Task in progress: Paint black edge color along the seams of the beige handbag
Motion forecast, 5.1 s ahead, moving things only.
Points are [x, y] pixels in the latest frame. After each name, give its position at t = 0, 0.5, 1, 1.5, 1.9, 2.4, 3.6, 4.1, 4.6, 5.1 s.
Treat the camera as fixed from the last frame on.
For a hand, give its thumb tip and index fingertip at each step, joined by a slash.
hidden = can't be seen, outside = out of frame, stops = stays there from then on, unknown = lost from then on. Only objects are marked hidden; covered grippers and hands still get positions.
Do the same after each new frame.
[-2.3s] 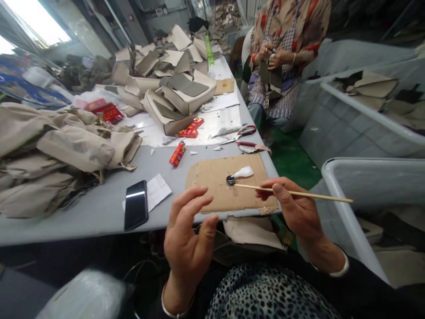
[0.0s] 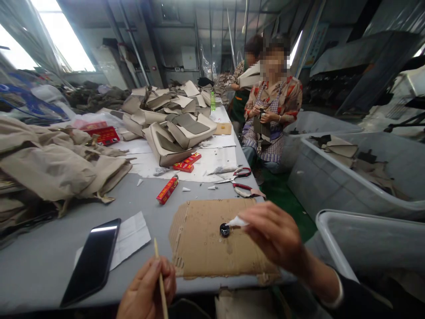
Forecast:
thin wooden stick: [161, 284] [172, 271] [175, 275] outside outside outside outside outside outside outside
small blade with white wrapped handle: [222, 170] [219, 172] [248, 154] outside outside outside outside outside outside outside
left hand: [166, 257]/[168, 276] [176, 246]/[173, 272] [173, 242]/[177, 243] unknown
right hand: [249, 226]/[240, 217] [223, 172]/[222, 169] [253, 158]/[246, 150] outside outside outside outside outside outside outside

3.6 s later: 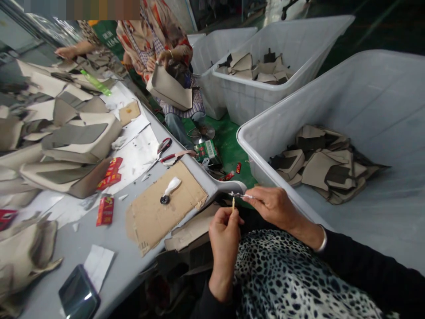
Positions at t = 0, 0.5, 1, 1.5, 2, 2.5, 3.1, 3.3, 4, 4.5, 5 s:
small blade with white wrapped handle: [246, 196] [244, 193] [243, 193] [245, 202] [248, 190] [245, 186] [249, 189] [243, 197] [242, 201] [247, 192] [248, 187]
left hand: [237, 210]/[239, 218] [237, 210]/[238, 220] [236, 209]/[238, 220] [238, 206]/[240, 213] [236, 206]/[240, 212] [238, 204]/[242, 211] [240, 202]/[242, 208] [240, 203]/[243, 210] stops

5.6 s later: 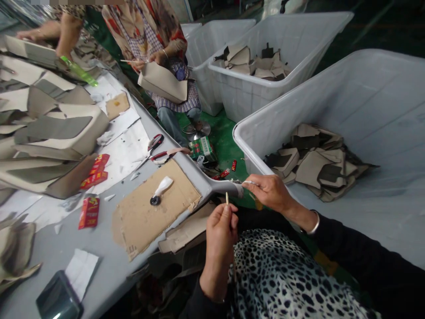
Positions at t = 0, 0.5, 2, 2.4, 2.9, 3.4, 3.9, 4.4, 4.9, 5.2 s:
thin wooden stick: [231, 237] [232, 234] [231, 231] [224, 228] [225, 238] stops
small blade with white wrapped handle: [247, 183] [245, 192] [242, 196] [244, 185] [237, 191] [239, 188] [235, 197] [233, 190] [229, 198] [229, 197]
left hand: [236, 204]/[239, 213] [235, 201]/[238, 210] [235, 202]/[238, 213] [225, 199]/[231, 208] [225, 202]/[232, 213] [223, 200]/[229, 208] [218, 201]/[224, 208] [219, 202]/[224, 208] [220, 202]/[225, 209] [223, 202]/[227, 211]
right hand: [243, 184]/[248, 191] [242, 193]/[246, 197] [242, 189]/[247, 194] [238, 184]/[246, 191] [236, 189]/[241, 193] [237, 179]/[237, 192] [232, 197]/[227, 183] [233, 191]/[230, 194] [233, 199]/[226, 198] [234, 196]/[228, 194]

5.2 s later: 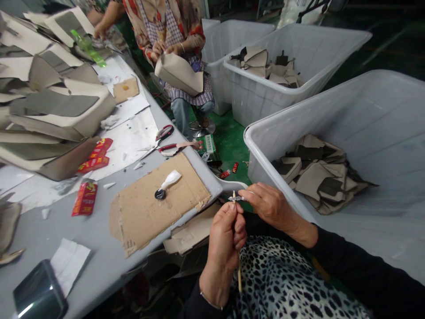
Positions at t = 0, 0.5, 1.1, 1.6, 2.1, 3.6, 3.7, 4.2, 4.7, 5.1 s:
thin wooden stick: [238, 242] [240, 242] [242, 241] [244, 246] [243, 241] [246, 245] [247, 246] [245, 247] [246, 246] [244, 244]
small blade with white wrapped handle: [241, 198] [241, 198] [247, 197] [248, 187] [243, 199] stops
left hand: [238, 203]/[241, 213] [240, 202]/[242, 212] [242, 202]/[243, 210] [247, 207]/[249, 216] [245, 203]/[246, 211] [244, 203]/[247, 212] [245, 204]/[247, 213] [244, 207]/[246, 218] [241, 204]/[243, 213] [243, 205]/[244, 215]
right hand: [247, 198]/[240, 195] [247, 198]/[238, 194] [252, 193]/[246, 191] [253, 190]/[248, 188] [249, 197]/[244, 196] stops

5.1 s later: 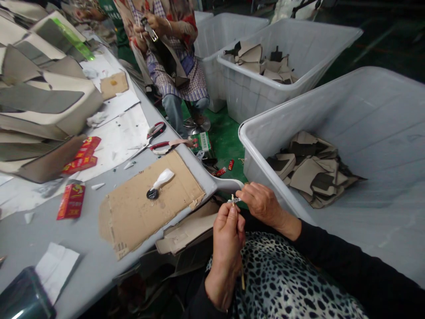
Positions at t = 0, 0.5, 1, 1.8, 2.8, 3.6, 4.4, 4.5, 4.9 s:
small blade with white wrapped handle: [238, 199] [240, 203] [238, 197] [236, 206] [237, 194] [245, 184] [241, 203] stops
right hand: [241, 196]/[237, 196] [243, 198]/[239, 198] [243, 193]/[238, 195] [239, 201]/[235, 201] [243, 193]/[239, 193] [250, 185]/[244, 186] [243, 199]/[238, 197] stops

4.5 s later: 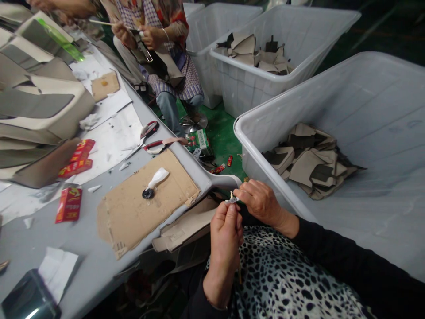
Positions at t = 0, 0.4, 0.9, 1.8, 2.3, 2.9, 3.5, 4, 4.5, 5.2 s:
thin wooden stick: [236, 237] [238, 241] [237, 241] [243, 246] [236, 235] [238, 237] [240, 234] [240, 237] [237, 232] [240, 238]
small blade with white wrapped handle: [236, 199] [237, 198] [238, 188] [249, 165] [237, 191] [243, 176] [237, 192] [243, 177] [236, 193] [239, 175]
right hand: [239, 194]/[234, 193] [239, 194]/[234, 194] [245, 184]/[240, 184] [251, 172]/[246, 173] [242, 188]/[236, 188] [250, 175]/[244, 175] [242, 185]/[238, 185] [247, 179]/[242, 179] [242, 186]/[237, 186] [247, 174]/[241, 175]

